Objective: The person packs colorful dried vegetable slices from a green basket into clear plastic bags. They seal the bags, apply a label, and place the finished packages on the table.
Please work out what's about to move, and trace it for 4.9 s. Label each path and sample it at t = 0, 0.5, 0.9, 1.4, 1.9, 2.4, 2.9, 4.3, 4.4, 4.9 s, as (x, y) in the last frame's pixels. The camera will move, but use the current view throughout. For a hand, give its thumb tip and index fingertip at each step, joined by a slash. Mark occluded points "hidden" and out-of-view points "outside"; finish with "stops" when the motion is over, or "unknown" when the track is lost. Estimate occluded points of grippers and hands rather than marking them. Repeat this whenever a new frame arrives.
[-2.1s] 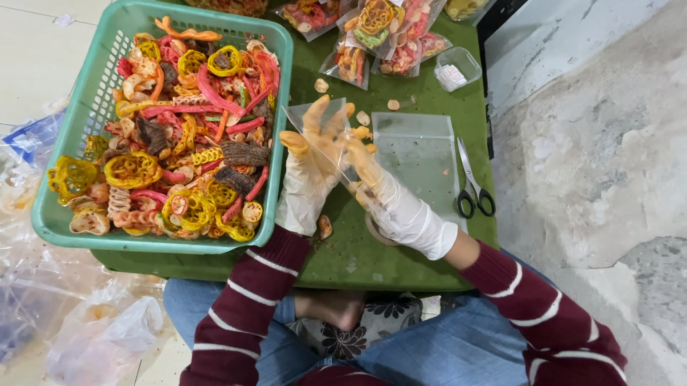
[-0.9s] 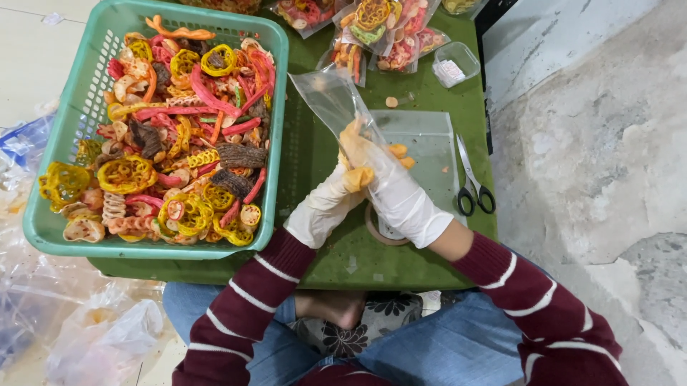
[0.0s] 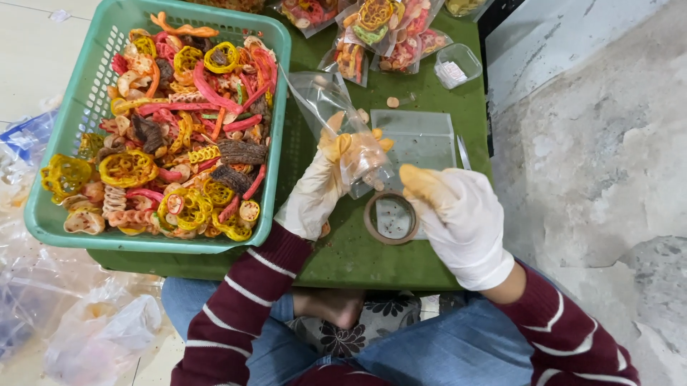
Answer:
clear plastic bag: (339, 129) (370, 158) (366, 173) (370, 178) (424, 90) (359, 99) (355, 102) (345, 104) stops
handful of colorful dried slices: hidden hidden hidden hidden hidden hidden hidden (363, 27) (363, 45) (350, 74)
left hand: (339, 136)/(345, 113) (362, 152)/(375, 147) (371, 146)/(388, 160) (356, 134)/(372, 141) (375, 187)/(351, 123) (207, 121)/(186, 54) (200, 157)/(190, 105) (341, 29)/outside (324, 47)/(381, 31) (346, 59)/(367, 69)
right hand: (396, 205)/(402, 171) (374, 223)/(353, 161) (357, 232)/(327, 176) (345, 220)/(336, 166) (398, 125)/(453, 42) (341, 119)/(395, 43) (331, 126)/(389, 57) (312, 114)/(368, 48) (312, 116)/(367, 57) (317, 108)/(369, 47)

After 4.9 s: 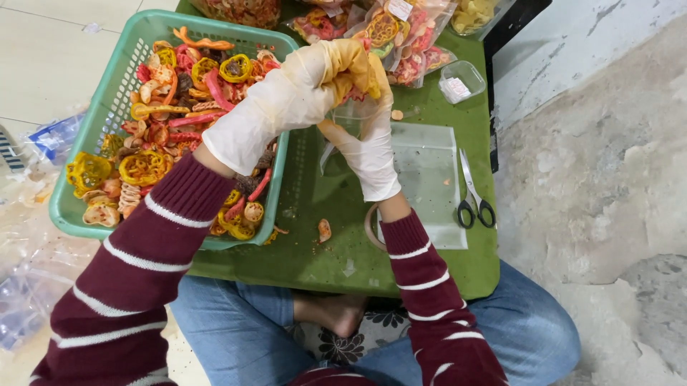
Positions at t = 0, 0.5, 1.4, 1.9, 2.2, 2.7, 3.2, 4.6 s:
clear plastic bag: (349, 118) (352, 118) (346, 99) (343, 104) (343, 103) (345, 104) stops
handful of colorful dried slices: hidden hidden hidden (213, 158) (191, 119) (327, 12) (352, 32) hidden
left hand: (351, 75)/(371, 83) (338, 89)/(361, 87) (194, 182)/(214, 128) (202, 171)/(229, 154) (197, 126)/(210, 125) (333, 25)/outside (367, 41)/(381, 22) (308, 41)/(316, 5)

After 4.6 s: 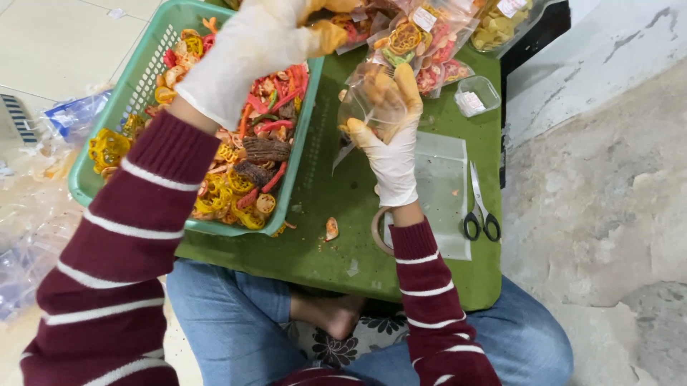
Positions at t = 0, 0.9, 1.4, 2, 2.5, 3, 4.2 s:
clear plastic bag: (372, 105) (366, 107) (367, 106) (370, 116) (373, 116) (372, 120) (369, 102)
handful of colorful dried slices: hidden hidden (183, 101) (385, 56) (387, 90) hidden hidden
left hand: (337, 41)/(348, 8) (186, 145)/(183, 119) (189, 120)/(183, 110) (367, 68)/(384, 74) (375, 97)/(379, 91) (366, 94)/(381, 109) (255, 123)/(263, 111)
right hand: (352, 122)/(403, 73) (346, 125)/(398, 76) (346, 125)/(396, 76) (343, 127)/(393, 82) (346, 122)/(397, 74) (344, 122)/(387, 77) (346, 124)/(403, 76)

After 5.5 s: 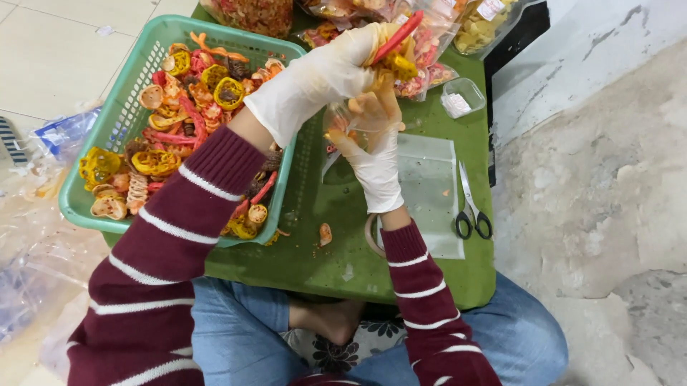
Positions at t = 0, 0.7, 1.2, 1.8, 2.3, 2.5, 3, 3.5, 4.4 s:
clear plastic bag: (359, 118) (360, 118) (364, 126) (362, 116) (363, 114) (364, 113) (361, 113) (364, 121) (365, 133)
handful of colorful dried slices: (395, 51) (372, 78) (374, 92) hidden hidden hidden hidden hidden hidden
handful of colorful dried slices: hidden hidden hidden hidden hidden hidden (227, 54) (388, 57) (383, 100)
left hand: (399, 64)/(418, 47) (359, 96)/(391, 62) (370, 68)/(373, 52) (343, 66)/(349, 52) (255, 108)/(262, 80) (249, 103)/(258, 82) (234, 53)/(244, 52) (390, 50)/(402, 48) (374, 102)/(401, 95)

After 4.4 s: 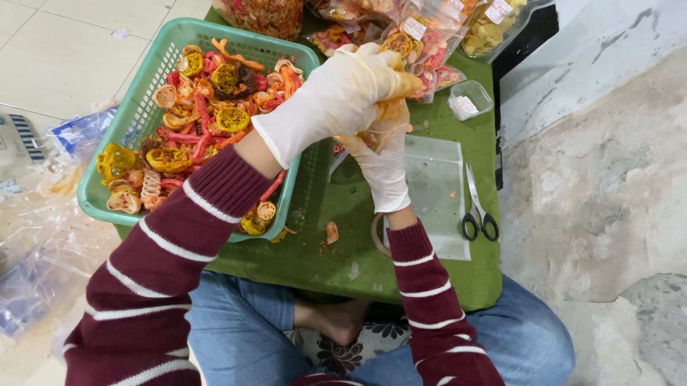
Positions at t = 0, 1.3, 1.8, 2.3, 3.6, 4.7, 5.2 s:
clear plastic bag: (370, 131) (368, 114) (368, 112) (387, 131) (376, 120) stops
handful of colorful dried slices: hidden (272, 94) (261, 54) (389, 119) hidden hidden hidden
left hand: (379, 101)/(406, 94) (261, 104)/(274, 87) (251, 56)/(261, 43) (343, 103)/(365, 77) (364, 101)/(377, 83) (347, 82)/(353, 49) (264, 107)/(266, 97)
right hand: (340, 135)/(389, 89) (346, 137)/(392, 88) (344, 137)/(390, 88) (347, 131)/(392, 76) (357, 135)/(424, 84) (343, 136)/(427, 84) (341, 137)/(432, 86)

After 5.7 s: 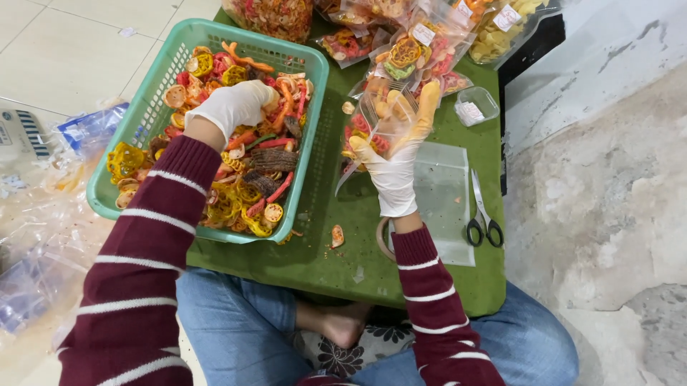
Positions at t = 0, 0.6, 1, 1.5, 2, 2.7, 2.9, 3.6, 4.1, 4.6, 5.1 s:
handful of colorful dried slices: (268, 104) (243, 81) (326, 41) (389, 95) hidden hidden hidden hidden hidden hidden hidden
handful of colorful dried slices: hidden hidden hidden hidden hidden hidden (276, 112) (395, 73) (388, 91) hidden hidden
left hand: (258, 119)/(264, 109) (245, 85)/(241, 55) (301, 46)/(324, 47) (377, 76)/(397, 75) (357, 42)/(348, 32) (264, 136)/(268, 127) (280, 111)/(276, 106) (387, 74)/(414, 64) (362, 99)/(409, 64) (307, 71)/(307, 49) (290, 104)/(296, 87)
right hand: (351, 139)/(439, 91) (354, 133)/(429, 91) (354, 137)/(429, 92) (355, 137)/(432, 91) (355, 137)/(432, 93) (356, 129)/(410, 87) (347, 143)/(419, 89) (352, 139)/(422, 92) stops

